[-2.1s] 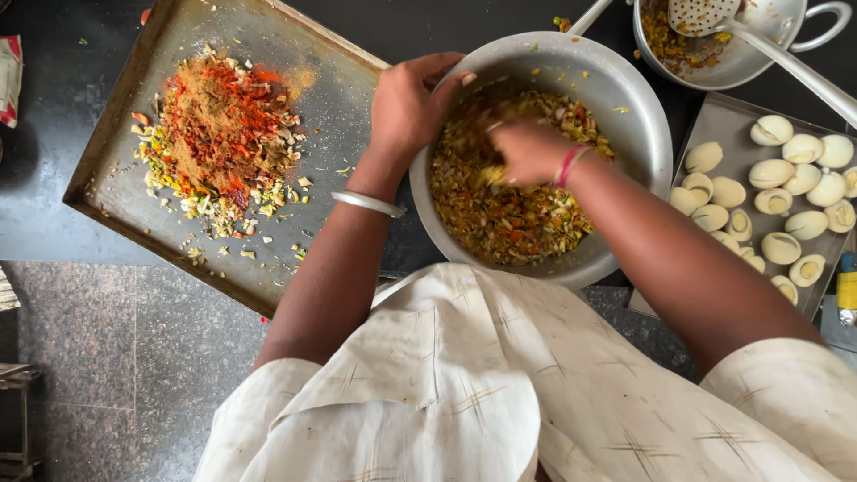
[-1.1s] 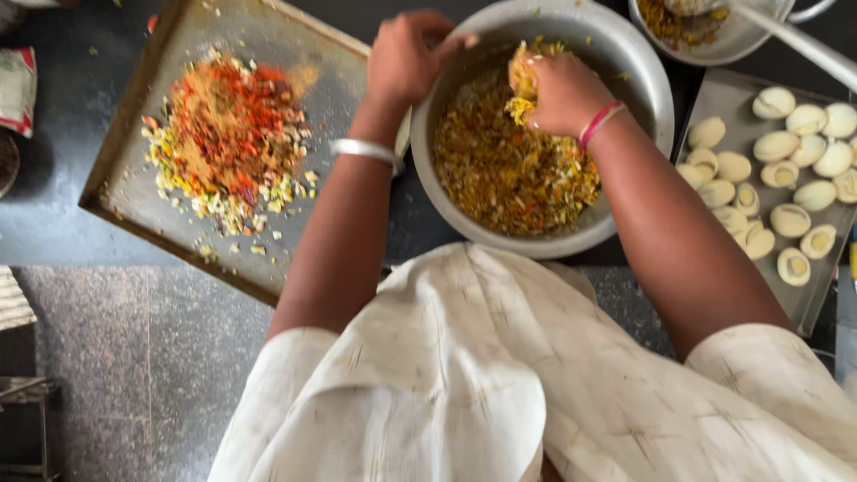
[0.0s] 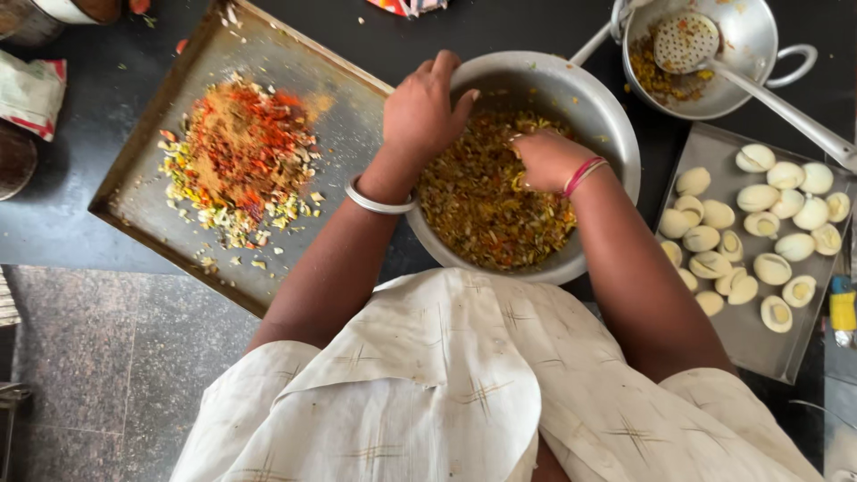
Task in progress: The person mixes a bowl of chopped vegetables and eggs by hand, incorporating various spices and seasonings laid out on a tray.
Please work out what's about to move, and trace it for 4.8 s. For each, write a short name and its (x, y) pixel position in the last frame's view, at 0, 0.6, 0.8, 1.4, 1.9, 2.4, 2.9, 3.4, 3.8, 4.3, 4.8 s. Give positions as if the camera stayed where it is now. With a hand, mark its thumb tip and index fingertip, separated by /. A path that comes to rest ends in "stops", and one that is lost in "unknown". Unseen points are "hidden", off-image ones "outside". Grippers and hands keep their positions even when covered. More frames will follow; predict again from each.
right hand: (528, 175)/(520, 159) (524, 193)/(511, 169) (504, 193)/(492, 179) (536, 135)/(540, 117) (544, 131)/(547, 90) (519, 148)/(519, 123) (536, 156)/(525, 140) (540, 133)/(529, 105) (534, 149)/(525, 126) (534, 157)/(516, 135) (516, 151)/(511, 136)

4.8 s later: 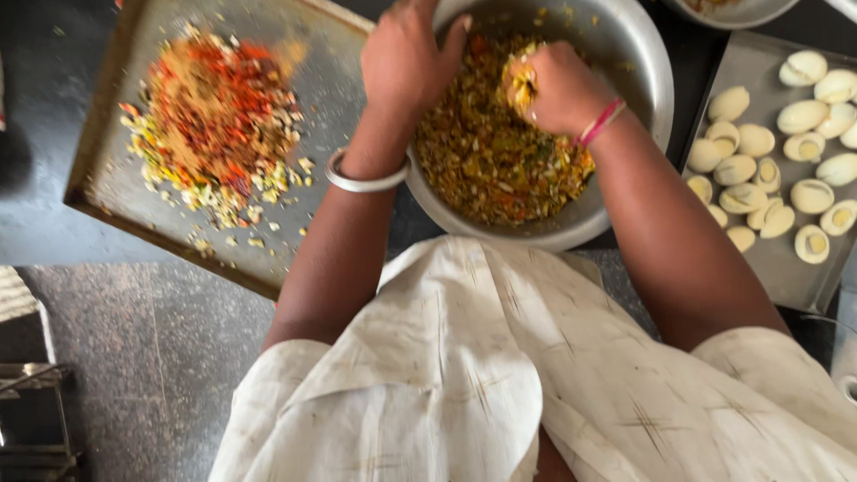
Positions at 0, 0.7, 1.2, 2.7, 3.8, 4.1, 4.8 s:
left hand: (464, 24)/(437, 1) (464, 27)/(433, 20) (464, 20)/(435, 5) (463, 26)/(428, 23) (460, 23)/(432, 3) stops
right hand: (519, 99)/(513, 82) (535, 123)/(514, 105) (534, 126)/(527, 121) (521, 148)/(514, 139) (514, 161)/(509, 153) (523, 135)/(505, 118) (520, 118)/(497, 104)

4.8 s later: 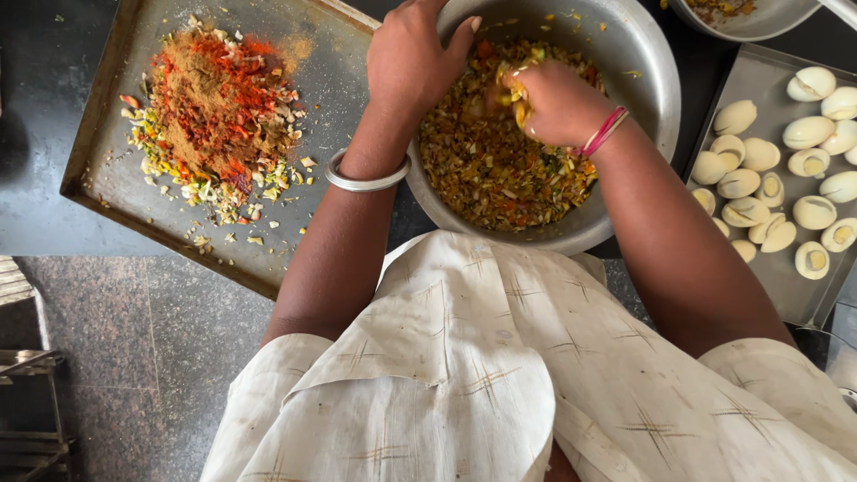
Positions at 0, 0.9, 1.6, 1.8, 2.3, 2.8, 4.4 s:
large steel mixing bowl: (542, 118) (544, 115) (539, 111) (538, 110) (537, 110) (539, 114) (518, 126)
yellow chopped vegetable and egg mixture: (509, 135) (509, 132) (504, 127) (504, 130) (503, 128) (505, 134) (496, 154)
left hand: (473, 23)/(445, 5) (467, 20)/(439, 8) (461, 21)/(435, 18) (459, 23)/(432, 10) (458, 21)/(433, 15) (461, 25)/(431, 6) (451, 23)/outside
right hand: (528, 119)/(505, 104) (540, 110)/(521, 92) (529, 111)/(514, 102) (526, 112)/(511, 102) (527, 112)/(519, 102) (512, 113)/(505, 97) (454, 91)/(454, 88)

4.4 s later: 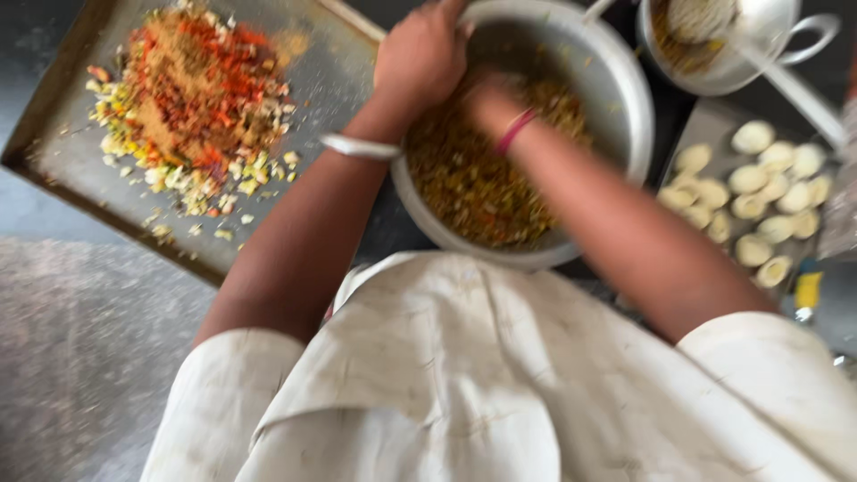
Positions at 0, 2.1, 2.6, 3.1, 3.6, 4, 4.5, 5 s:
large steel mixing bowl: (522, 133) hidden (540, 129) stops
yellow chopped vegetable and egg mixture: (493, 161) (513, 169) (507, 159) (502, 154) stops
right hand: (457, 95)/(458, 92) (508, 197)/(481, 183) (497, 115)/(505, 99) (496, 91)/(507, 108) (522, 96)/(499, 79) (527, 107)/(513, 99) (523, 91)/(506, 84) (526, 94)/(511, 93)

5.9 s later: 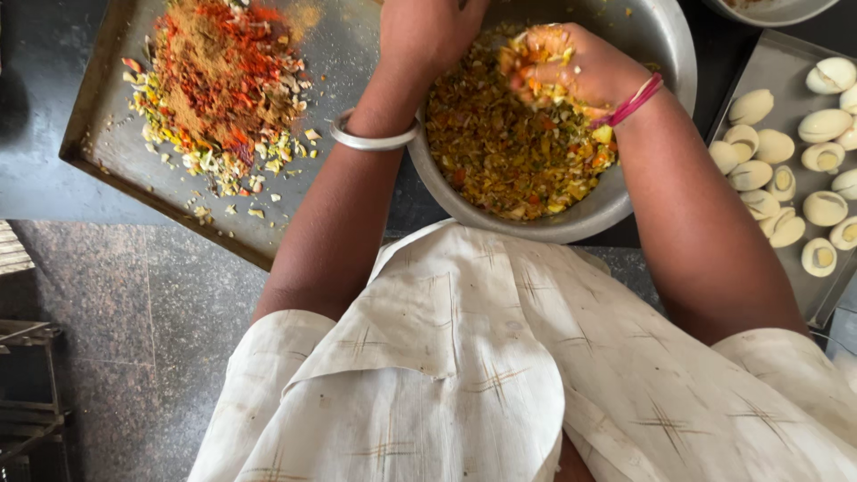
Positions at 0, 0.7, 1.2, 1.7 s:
yellow chopped vegetable and egg mixture: (518, 129) (519, 127) (538, 129) (523, 147)
right hand: (530, 83)/(514, 73) (557, 72)/(551, 53) (450, 122)/(450, 118) (501, 190)/(491, 179)

